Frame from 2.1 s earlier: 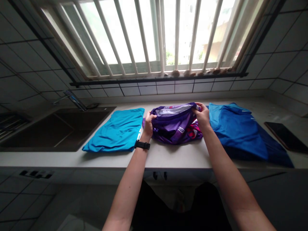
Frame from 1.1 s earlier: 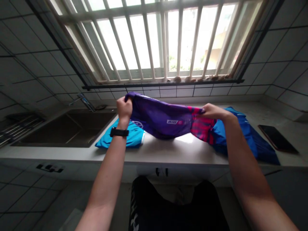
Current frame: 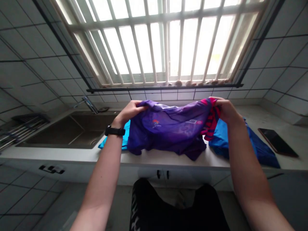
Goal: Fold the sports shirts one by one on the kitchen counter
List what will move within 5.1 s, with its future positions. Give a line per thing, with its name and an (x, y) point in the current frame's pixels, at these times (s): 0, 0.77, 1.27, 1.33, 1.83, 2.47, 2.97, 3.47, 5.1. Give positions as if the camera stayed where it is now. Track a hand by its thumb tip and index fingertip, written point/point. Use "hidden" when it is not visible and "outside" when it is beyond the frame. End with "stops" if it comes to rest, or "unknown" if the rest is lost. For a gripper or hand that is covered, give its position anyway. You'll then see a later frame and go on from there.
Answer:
purple sports shirt with pink patterned sleeve: (171, 128) (171, 137) (169, 139) (170, 138) (170, 138) (170, 136) (170, 137) (168, 136) hidden
left hand: (150, 108)/(146, 108) (155, 121)/(151, 117) (153, 123)/(157, 121) (153, 123)/(156, 118) (161, 129)/(163, 127) (158, 125)/(155, 122) (160, 128)/(164, 126) (142, 129)/(140, 128) unknown
right hand: (209, 102)/(207, 102) (192, 119)/(190, 116) (184, 129)/(181, 129) (183, 130)/(181, 127) (186, 129)/(182, 123) (201, 126)/(196, 121) (183, 127)/(180, 123) (182, 128)/(182, 125) (183, 128)/(182, 125)

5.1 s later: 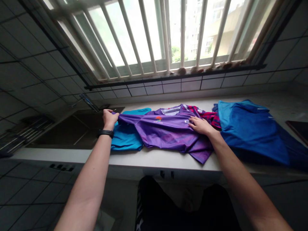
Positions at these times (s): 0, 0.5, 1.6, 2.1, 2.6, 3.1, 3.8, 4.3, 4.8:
right hand: (188, 124)/(187, 120) (191, 122)/(191, 120) (186, 121)/(186, 120) (205, 153)/(203, 155) (223, 145)/(221, 143) (194, 141)/(192, 138) (207, 134)/(206, 137) (194, 136)/(200, 144) (200, 136)/(204, 141)

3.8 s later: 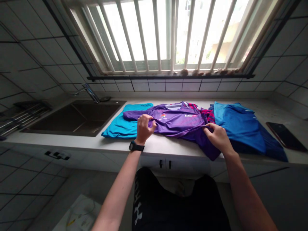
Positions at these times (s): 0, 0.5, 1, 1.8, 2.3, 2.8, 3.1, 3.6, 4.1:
purple sports shirt with pink patterned sleeve: (177, 123) (178, 123) (178, 126) (174, 132) stops
left hand: (153, 123)/(154, 119) (172, 130)/(174, 129) (159, 129)/(163, 126) (127, 139)/(130, 144) (161, 123)/(162, 119) (158, 122)/(158, 120) stops
right hand: (203, 127)/(202, 130) (194, 126)/(199, 133) (199, 127)/(201, 132) (217, 164)/(213, 159) (188, 122)/(190, 115) (193, 113)/(195, 109) (206, 113)/(206, 108) (212, 108)/(213, 104) (206, 112)/(200, 109)

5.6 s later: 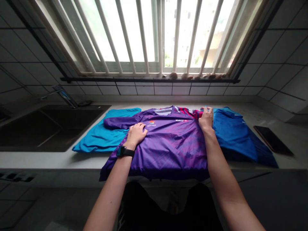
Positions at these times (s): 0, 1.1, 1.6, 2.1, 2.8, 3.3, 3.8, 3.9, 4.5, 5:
right hand: (203, 118)/(201, 109) (200, 111)/(197, 108) (187, 122)/(181, 118) (186, 122)/(186, 120) (183, 128)/(180, 128) (179, 124)/(176, 126) (176, 130)/(171, 123) (179, 129)/(175, 125) (179, 128)/(181, 130) (173, 128)/(172, 122)

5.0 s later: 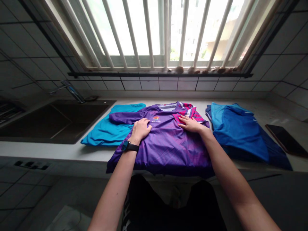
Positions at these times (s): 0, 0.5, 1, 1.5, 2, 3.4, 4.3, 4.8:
left hand: (150, 124)/(151, 121) (121, 117)/(112, 116) (128, 103)/(123, 102) (159, 119)/(158, 119) (158, 130)/(162, 124) (173, 110)/(173, 115) (165, 121)/(166, 120) (170, 126)/(174, 124)
right hand: (178, 124)/(177, 118) (181, 120)/(178, 118) (182, 119)/(179, 116) (184, 118)/(181, 116) (183, 119)/(181, 116) (180, 123)/(179, 124) (186, 121)/(178, 114) (184, 119)/(181, 118)

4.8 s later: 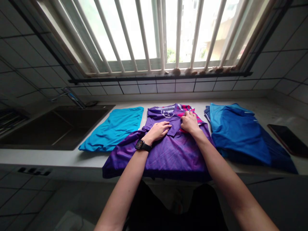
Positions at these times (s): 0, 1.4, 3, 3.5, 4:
left hand: (168, 130)/(172, 127) (160, 125)/(163, 123) (119, 115)/(114, 118) (126, 117)/(116, 117) unknown
right hand: (182, 122)/(179, 121) (183, 120)/(184, 120) (190, 116)/(189, 116) stops

